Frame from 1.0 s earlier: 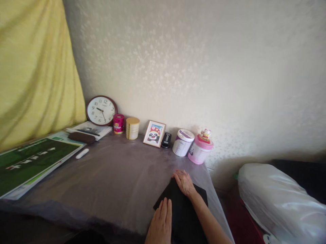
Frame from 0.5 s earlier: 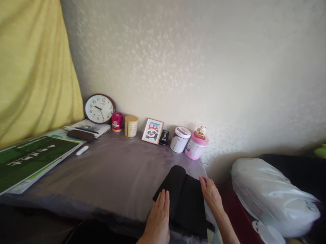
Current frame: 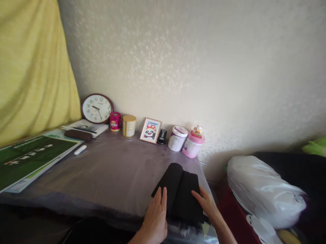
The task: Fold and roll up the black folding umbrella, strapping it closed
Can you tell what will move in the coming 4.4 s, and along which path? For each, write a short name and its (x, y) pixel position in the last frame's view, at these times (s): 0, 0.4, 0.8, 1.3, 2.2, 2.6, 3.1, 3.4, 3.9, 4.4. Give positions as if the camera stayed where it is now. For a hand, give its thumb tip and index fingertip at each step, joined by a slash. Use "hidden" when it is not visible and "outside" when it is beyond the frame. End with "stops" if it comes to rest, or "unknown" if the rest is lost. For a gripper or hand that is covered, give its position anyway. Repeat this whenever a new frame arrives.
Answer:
left hand: (159, 221)/(164, 189) (158, 223)/(163, 190) (158, 219)/(162, 191) (165, 210)/(168, 192) (158, 215)/(166, 195) (158, 217)/(164, 189) (160, 214)/(163, 189) (161, 217)/(163, 189) (157, 220)/(162, 190) (159, 220)/(161, 190)
right hand: (191, 189)/(190, 187) (174, 173)/(173, 172) (168, 173)/(168, 171) (165, 175)/(161, 176) (165, 176)/(160, 177) (171, 164)/(167, 166) (196, 183)/(193, 183) (193, 184)/(193, 186) (182, 172)/(179, 172) (170, 171)/(172, 167)

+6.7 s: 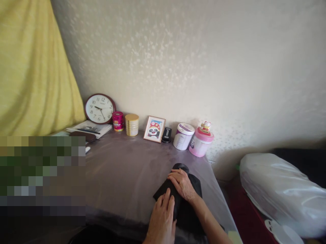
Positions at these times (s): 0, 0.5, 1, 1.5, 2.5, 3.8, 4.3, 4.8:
left hand: (169, 222)/(174, 197) (170, 222)/(172, 193) (169, 226)/(171, 192) (166, 227)/(170, 192) (166, 228)/(169, 196) (170, 218)/(173, 194) (170, 220)/(171, 191) (171, 221)/(171, 191)
right hand: (171, 177)/(166, 179) (179, 161)/(176, 165) unknown

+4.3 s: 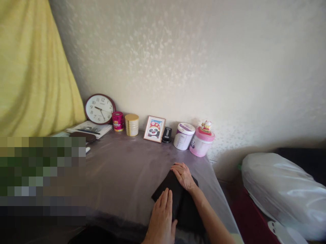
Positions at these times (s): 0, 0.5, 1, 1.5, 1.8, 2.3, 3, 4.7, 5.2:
black folding umbrella: (178, 199) (180, 196) (180, 194) (179, 194) (178, 195) (176, 194) (177, 198) (181, 192) (178, 195)
left hand: (170, 222)/(171, 193) (171, 223)/(171, 192) (165, 226)/(169, 191) (165, 226)/(167, 191) (165, 227)/(167, 191) (164, 229)/(168, 196) (168, 211)/(167, 191) (162, 214)/(166, 204) (165, 221)/(168, 201)
right hand: (174, 170)/(170, 171) (195, 167)/(191, 168) (198, 182)/(195, 183) (198, 182)/(194, 187) (190, 172)/(187, 177) (175, 169)/(177, 165) (169, 174)/(166, 179) (201, 184)/(198, 181) unknown

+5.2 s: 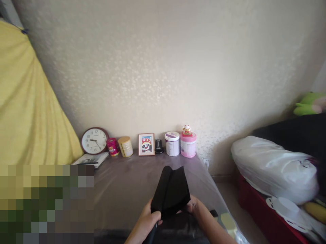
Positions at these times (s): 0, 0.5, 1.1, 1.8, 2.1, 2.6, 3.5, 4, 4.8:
black folding umbrella: (169, 192) (174, 197) (177, 199) (175, 199) (174, 199) (174, 198) (176, 200) (177, 199) (172, 197)
left hand: (160, 216)/(162, 201) (164, 224)/(161, 197) (164, 228)/(160, 199) (164, 232)/(160, 201) (163, 219)/(158, 202) (169, 220)/(168, 202) (170, 220)/(166, 198) (167, 232)/(164, 198) (162, 234)/(164, 200)

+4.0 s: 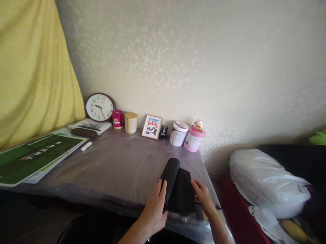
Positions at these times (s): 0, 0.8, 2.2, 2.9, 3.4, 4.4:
black folding umbrella: (176, 186) (172, 184) (171, 184) (171, 187) (172, 185) (170, 184)
left hand: (163, 212)/(165, 182) (157, 212)/(163, 184) (157, 206)/(158, 186) (157, 206)/(159, 186) (158, 205)/(159, 185) (157, 206)/(160, 182)
right hand: (191, 179)/(189, 181) (169, 167)/(171, 164) (162, 176)/(158, 177) (171, 158)/(167, 159) (187, 178)/(186, 178) (170, 168)/(172, 164)

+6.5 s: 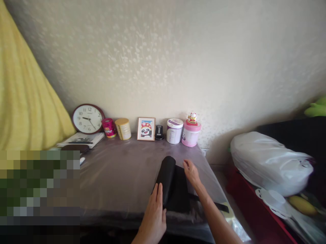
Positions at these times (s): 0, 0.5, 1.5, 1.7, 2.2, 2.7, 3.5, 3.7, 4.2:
left hand: (160, 210)/(161, 185) (162, 207)/(159, 184) (161, 207)/(158, 184) (160, 207)/(156, 182) (161, 206)/(163, 182) (159, 207)/(159, 183) (158, 208)/(157, 183) (158, 207)/(156, 183) (156, 204)/(154, 182)
right hand: (183, 163)/(182, 161) (181, 175)/(182, 172) (160, 171)/(160, 166) (159, 172)/(158, 171) (158, 172)/(157, 172) (159, 177)/(155, 176) (160, 159)/(157, 161) (171, 157)/(169, 156) (175, 171)/(175, 168)

